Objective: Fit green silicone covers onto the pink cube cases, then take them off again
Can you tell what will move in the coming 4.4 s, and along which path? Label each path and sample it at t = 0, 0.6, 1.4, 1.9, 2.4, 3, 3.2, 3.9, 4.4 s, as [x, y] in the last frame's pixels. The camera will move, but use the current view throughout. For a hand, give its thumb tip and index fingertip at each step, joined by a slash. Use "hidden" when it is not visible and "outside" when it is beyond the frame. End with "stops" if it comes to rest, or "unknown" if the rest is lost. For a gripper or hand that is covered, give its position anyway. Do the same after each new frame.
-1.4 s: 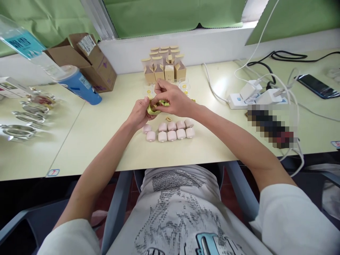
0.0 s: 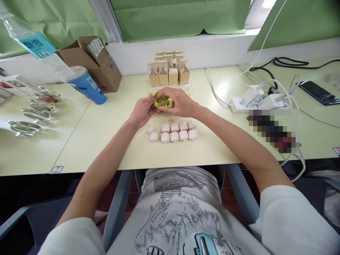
green silicone cover: [160, 101] [160, 97] [159, 97] [160, 93] [192, 106] [192, 106] [192, 106] [192, 106] [163, 106]
left hand: [155, 86]/[158, 103] [157, 98]/[153, 93] [161, 97]/[155, 100] [159, 92]/[156, 99] [162, 97]/[159, 102] [164, 102]/[161, 105] [163, 102]/[160, 105] [149, 101]/[145, 93] [172, 107]/[169, 98]
right hand: [160, 107]/[157, 102] [155, 105]/[153, 93] [157, 105]/[152, 93] [158, 101]/[157, 86] [192, 94]/[193, 89] [186, 98]/[192, 95] [187, 95]/[191, 95] [202, 106]/[199, 106] [172, 105]/[176, 111]

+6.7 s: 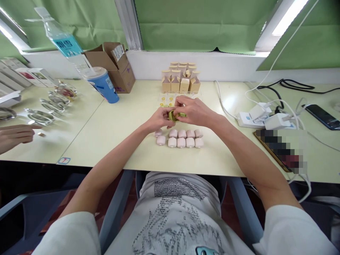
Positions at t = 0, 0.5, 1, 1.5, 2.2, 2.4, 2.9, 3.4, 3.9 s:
green silicone cover: [173, 115] [173, 114] [175, 117] [176, 119] [174, 121] [172, 111] [179, 107] [179, 105] [190, 109]
small yellow loop strap: hidden hidden [178, 115] [179, 117] [176, 112] [175, 111] [173, 108] [172, 106] [180, 108]
left hand: [175, 127]/[176, 120] [178, 126]/[180, 116] [180, 128]/[183, 117] [181, 131]/[185, 118] [180, 134]/[183, 120] [181, 124]/[181, 103] [179, 111]/[177, 111] [178, 109]/[173, 110] [186, 109]/[181, 112]
right hand: [178, 114]/[178, 118] [175, 115]/[175, 113] [177, 118]/[177, 110] [180, 121]/[180, 112] [174, 116]/[175, 109] [170, 109]/[176, 100] [171, 110]/[176, 100] [172, 111]/[173, 103] [180, 115]/[183, 106]

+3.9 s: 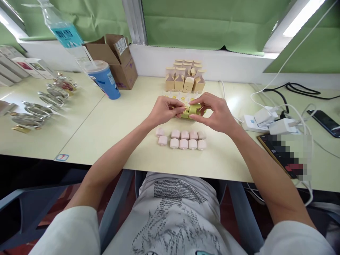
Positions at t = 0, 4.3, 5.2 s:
green silicone cover: [194, 109] [203, 114] [203, 114]
small yellow loop strap: [186, 108] [205, 109] [205, 109]
right hand: [186, 116]/[189, 107] [213, 104]/[215, 112] [217, 106]/[218, 115]

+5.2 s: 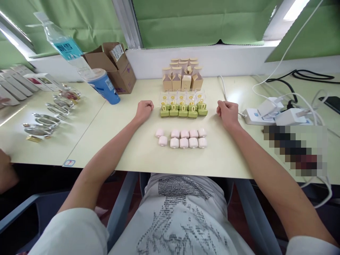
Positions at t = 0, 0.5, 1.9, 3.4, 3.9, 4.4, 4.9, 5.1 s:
green silicone cover: [165, 113] [165, 113] [165, 113] [163, 113] [165, 115] [158, 119] [177, 113] [180, 116]
pink cube case: [159, 133] [159, 133] [159, 133] [194, 107] [203, 106] [202, 105] [194, 110] [193, 112]
left hand: [150, 110]/[152, 111] [154, 111]/[156, 108] [165, 115]/[161, 119] [170, 112]/[169, 110] [165, 120]/[165, 112] [158, 121]/[162, 115] [178, 118]/[184, 106] [182, 124]/[186, 110]
right hand: [217, 102]/[218, 111] [213, 107]/[214, 105] [201, 108]/[206, 116] [190, 115]/[193, 103] [198, 110]/[202, 101] [194, 113]/[203, 101] [192, 117]/[195, 104] [190, 119]/[195, 107]

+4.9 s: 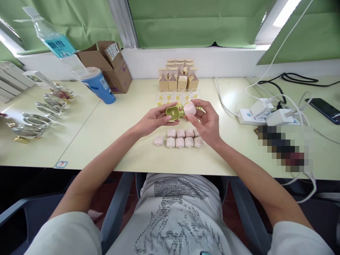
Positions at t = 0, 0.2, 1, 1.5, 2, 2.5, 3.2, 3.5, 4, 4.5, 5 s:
green silicone cover: [173, 113] [176, 115] [173, 120] [174, 123] [172, 122] [175, 120] [177, 122] [177, 122] [177, 120] [176, 121] [184, 115]
pink cube case: [190, 109] [189, 111] [183, 120] [183, 122] [179, 120] [176, 117] [177, 122] [178, 122] [177, 121] [177, 121] [180, 111]
left hand: [174, 118]/[179, 106] [178, 123]/[182, 110] [176, 130]/[174, 117] [177, 133]/[174, 116] [182, 128]/[180, 112] [178, 125]/[178, 114] [184, 131]/[179, 119] [183, 130]/[179, 119] [182, 127]/[181, 117] [180, 126]/[179, 119] [180, 120]/[181, 112]
right hand: [188, 116]/[191, 104] [186, 118]/[191, 107] [184, 125]/[179, 115] [184, 130]/[179, 118] [178, 128]/[177, 118] [181, 124]/[182, 117] [181, 127]/[179, 122] [186, 126]/[182, 122] [178, 125]/[178, 121] [178, 124]/[176, 118] [180, 122]/[179, 108]

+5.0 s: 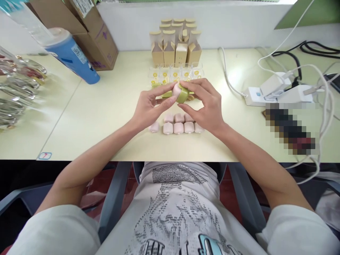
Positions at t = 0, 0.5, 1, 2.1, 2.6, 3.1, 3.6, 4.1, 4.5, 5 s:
green silicone cover: [182, 94] [179, 92] [149, 90] [149, 101] [150, 99] [151, 100] [153, 104] [154, 107] [153, 106] [152, 105]
pink cube case: [177, 90] [177, 92] [149, 93] [150, 106] [151, 105] [149, 104] [152, 109] stops
pink cube case: [198, 115] [198, 115] [198, 115] [198, 115] [198, 115] [198, 115] [198, 115] [198, 116] [204, 106] [210, 88]
left hand: [178, 100]/[179, 90] [177, 103]/[174, 76] [154, 98]/[152, 82] [152, 100]/[151, 97] [155, 96]/[154, 93] [151, 87]/[152, 92] [155, 94]/[154, 97] [157, 97]/[156, 98] [151, 88]/[155, 97] [149, 84]/[153, 85]
right hand: [178, 104]/[177, 85] [181, 103]/[180, 84] [199, 89]/[190, 85] [228, 84]/[222, 85] [217, 84]/[210, 83] [217, 85]/[210, 85] [203, 99]/[199, 102] [195, 116]/[195, 117] [201, 101]/[198, 107] [208, 84]/[202, 87]

